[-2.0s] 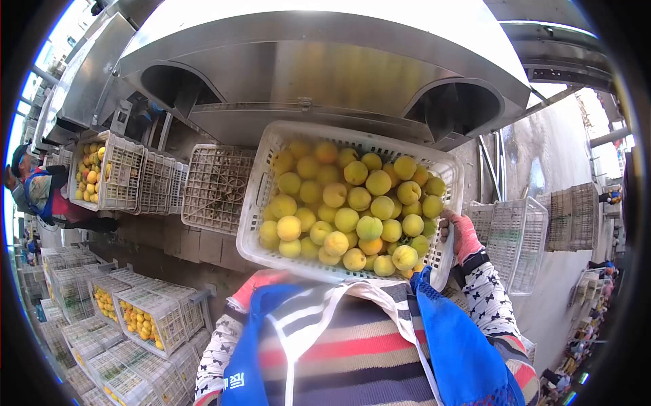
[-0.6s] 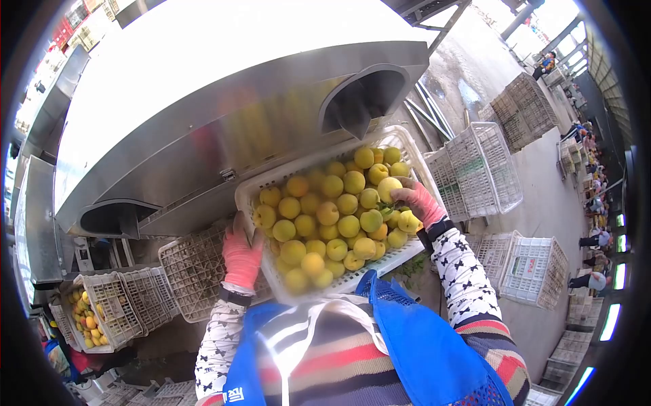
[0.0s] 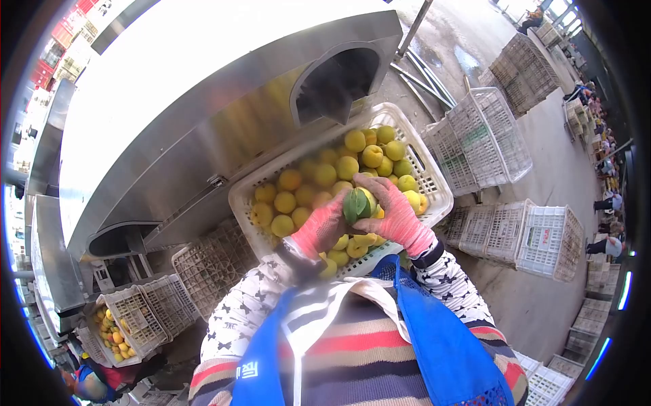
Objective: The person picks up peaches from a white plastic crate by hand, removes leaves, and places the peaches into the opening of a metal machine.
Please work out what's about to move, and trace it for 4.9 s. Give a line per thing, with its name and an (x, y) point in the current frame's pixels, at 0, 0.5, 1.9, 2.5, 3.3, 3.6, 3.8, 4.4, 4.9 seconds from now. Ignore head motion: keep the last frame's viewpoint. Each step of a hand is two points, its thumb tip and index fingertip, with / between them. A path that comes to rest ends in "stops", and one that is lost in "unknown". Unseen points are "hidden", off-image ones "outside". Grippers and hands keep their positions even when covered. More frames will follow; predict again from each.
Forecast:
yellow-green peach: (364, 202) (380, 197) (322, 90) hidden hidden hidden hidden hidden hidden
green peach leaves: (354, 205) (433, 147) hidden hidden hidden hidden hidden hidden hidden
yellow peach: hidden hidden (346, 212) (351, 217) (290, 201) (305, 178) (304, 176) (313, 168) (307, 156)
yellow peach: hidden hidden hidden hidden (281, 166) (306, 141) (304, 145) (333, 137) (326, 96)
yellow peach: hidden hidden hidden hidden (310, 166) (339, 136) (339, 101) hidden hidden
yellow peach: hidden hidden hidden (364, 201) (328, 76) hidden hidden hidden hidden
left hand: (351, 190)/(367, 193) (379, 179)/(396, 183) (353, 226)/(345, 202) (360, 222)/(356, 211) (260, 157)/(303, 159) (285, 131)/(330, 136) (282, 140)/(314, 141) (320, 142)/(321, 117) (315, 160)/(310, 149)
right hand: (359, 223)/(364, 175) (419, 150)/(411, 153) (313, 101)/(334, 78) (360, 210)/(373, 193) (323, 99)/(340, 63) (329, 154)/(347, 117) (335, 116)/(347, 91) (326, 157)/(328, 118) (319, 108)/(336, 84)

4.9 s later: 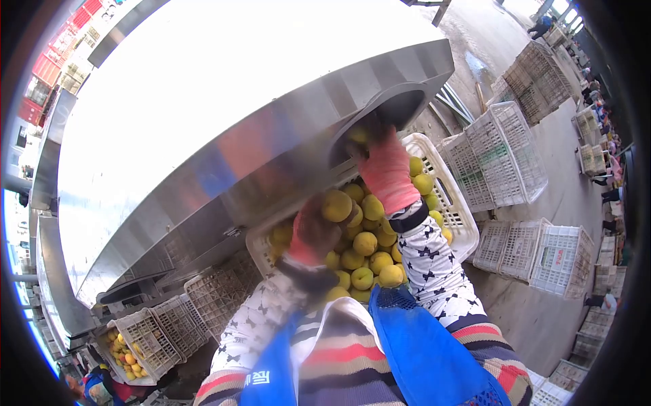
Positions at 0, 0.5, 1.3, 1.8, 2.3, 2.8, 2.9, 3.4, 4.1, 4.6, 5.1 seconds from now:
yellow peach: (337, 205) (372, 154) hidden hidden hidden hidden hidden hidden hidden hidden hidden
yellow peach: hidden hidden hidden hidden (399, 189) (372, 149) (360, 135) hidden hidden hidden hidden
yellow peach: hidden hidden hidden hidden (385, 260) (335, 264) (328, 251) (341, 237) (362, 224) (356, 201) (368, 177)
yellow peach: hidden hidden hidden hidden hidden (341, 229) (324, 216) (332, 200) (368, 173) hidden hidden
yellow peach: hidden hidden hidden hidden hidden (358, 236) (349, 224) (367, 197) hidden hidden hidden
left hand: (346, 211)/(339, 196) (357, 199)/(352, 183) (369, 222)/(366, 200) (382, 220)/(374, 194) (390, 276)/(387, 259) (330, 218)/(356, 224) (306, 210)/(344, 214) (298, 190)/(354, 185) (339, 171)/(376, 180) (368, 204)/(364, 183) (346, 195)/(353, 173)
right hand: (350, 150)/(369, 120) (359, 169)/(376, 131) (389, 210)/(399, 176) (359, 126)/(368, 111) (394, 202)/(407, 175) (363, 166)/(384, 127) (349, 143)/(368, 128) (359, 218)/(375, 172) (356, 184)/(374, 150) (350, 221)/(364, 171) (364, 201)/(378, 151)

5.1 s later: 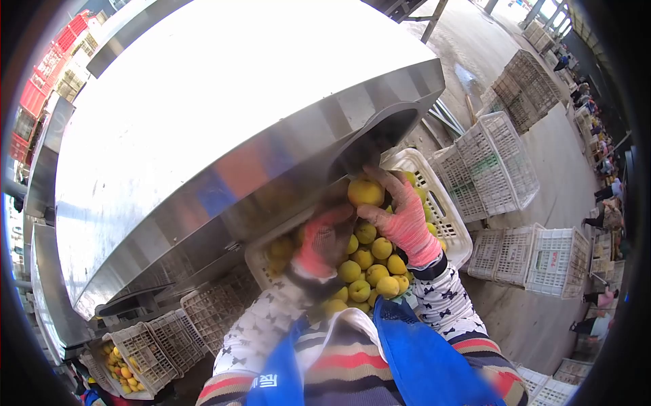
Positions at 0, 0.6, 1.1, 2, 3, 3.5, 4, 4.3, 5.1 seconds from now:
yellow peach: hidden (375, 191) (377, 160) hidden hidden hidden hidden hidden hidden
yellow peach: hidden hidden hidden hidden (366, 227) (348, 221) (373, 226) (366, 169) hidden
yellow peach: hidden hidden hidden hidden (337, 223) (315, 219) (327, 214) (328, 215) (371, 195)
yellow peach: hidden hidden hidden hidden (344, 257) (331, 250) (334, 256) (331, 248) (355, 237)
left hand: (345, 209)/(351, 188) (360, 221)/(363, 204) (368, 238)/(369, 217) (364, 251)/(369, 221) (308, 215)/(366, 216) (300, 216)/(343, 216) (291, 210)/(354, 210) (307, 214)/(338, 217) (366, 224)/(351, 186)
right hand: (362, 214)/(374, 167) (377, 195)/(384, 174) (370, 178)/(373, 142) (413, 213)/(409, 193) (404, 226)/(401, 183) (344, 161)/(357, 138) (371, 248)/(368, 190) (357, 177)/(378, 148) (358, 212)/(377, 171)

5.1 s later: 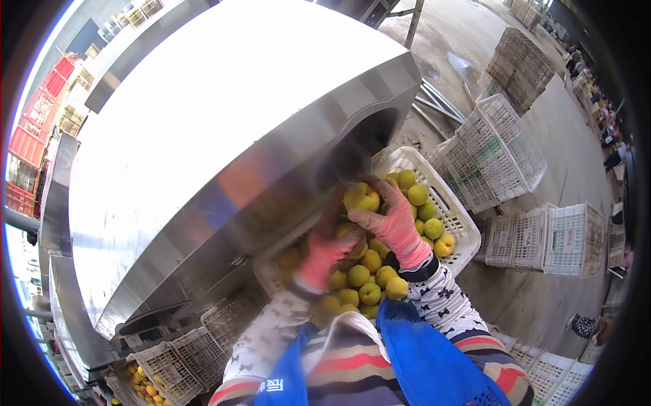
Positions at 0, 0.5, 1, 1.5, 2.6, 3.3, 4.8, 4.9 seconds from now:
yellow peach: (361, 199) (359, 169) hidden hidden hidden hidden hidden hidden
yellow peach: (351, 242) (331, 232) (348, 227) hidden hidden hidden hidden hidden
yellow peach: hidden hidden hidden hidden (413, 203) (351, 169) hidden hidden
yellow peach: hidden hidden hidden hidden hidden hidden (346, 234) (341, 221)
left hand: (359, 228)/(342, 193) (317, 221)/(331, 214) (338, 232)/(339, 210) (388, 267)/(383, 248) (378, 284)/(385, 264) (375, 281)/(380, 271) (323, 229)/(357, 230) (313, 216)/(354, 212)
right hand: (349, 218)/(365, 175) (348, 182)/(368, 150) (345, 252)/(349, 202) (340, 147)/(359, 114) (419, 220)/(408, 187) (348, 186)/(349, 151) (378, 222)/(371, 194) (370, 227)/(369, 191)

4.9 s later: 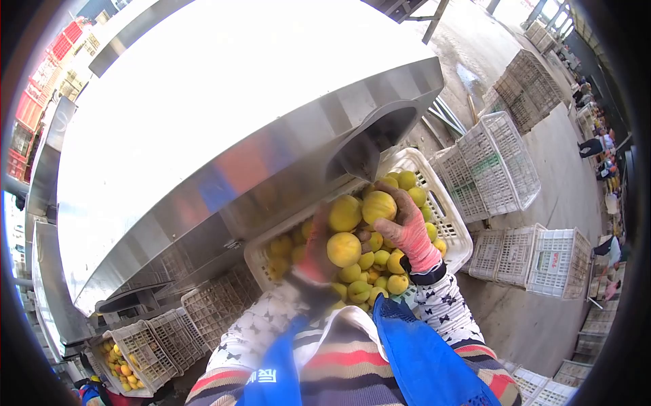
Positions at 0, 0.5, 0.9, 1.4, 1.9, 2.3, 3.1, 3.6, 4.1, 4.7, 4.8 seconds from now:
yellow peach: (345, 213) (339, 212) (373, 162) hidden hidden hidden hidden hidden hidden hidden hidden
yellow peach: (344, 249) (335, 248) (343, 233) (335, 212) hidden hidden hidden hidden hidden hidden hidden
left hand: (317, 205)/(358, 205) (324, 210)/(347, 212) (332, 207)/(348, 199) (346, 217)/(341, 203) (336, 230)/(338, 220) (328, 252)/(320, 232) (326, 261)/(336, 234) (327, 258)/(333, 232) (337, 264)/(342, 235) (333, 260)/(341, 231) (327, 264)/(335, 236)
right hand: (376, 222)/(377, 187) (342, 157)/(356, 121) (359, 174)/(384, 152) (347, 190)/(355, 149) (344, 143)/(354, 132) (347, 251)/(355, 226) (396, 145)/(401, 131) (388, 202)/(387, 176) (342, 150)/(359, 130) (412, 214)/(420, 185) (410, 216)/(416, 185)

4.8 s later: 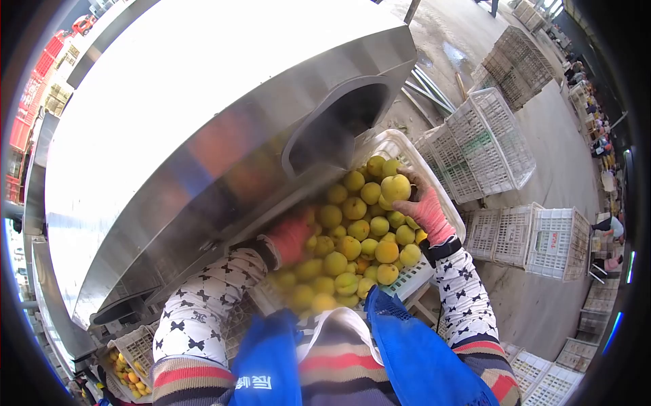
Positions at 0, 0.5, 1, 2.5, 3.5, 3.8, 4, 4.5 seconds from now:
yellow peach: (396, 188) (337, 150) (324, 116) hidden hidden hidden hidden hidden
yellow peach: hidden hidden (332, 231) (317, 227) hidden hidden hidden hidden
yellow peach: hidden hidden hidden hidden (381, 254) (379, 251) (373, 239) (332, 154)
left hand: (310, 258)/(317, 228) (308, 255)/(311, 226) (339, 233)/(335, 217) (314, 208)/(317, 187) (334, 279)/(339, 248) (333, 277)/(339, 247) (336, 275)/(337, 245) (360, 276)/(361, 249)
right hand: (392, 204)/(398, 169) (340, 164)/(346, 127) (324, 145)/(335, 108) (322, 139)/(324, 123) (372, 242)/(371, 218) (380, 263)/(387, 242) (372, 254)/(370, 231) (331, 170)/(341, 131)

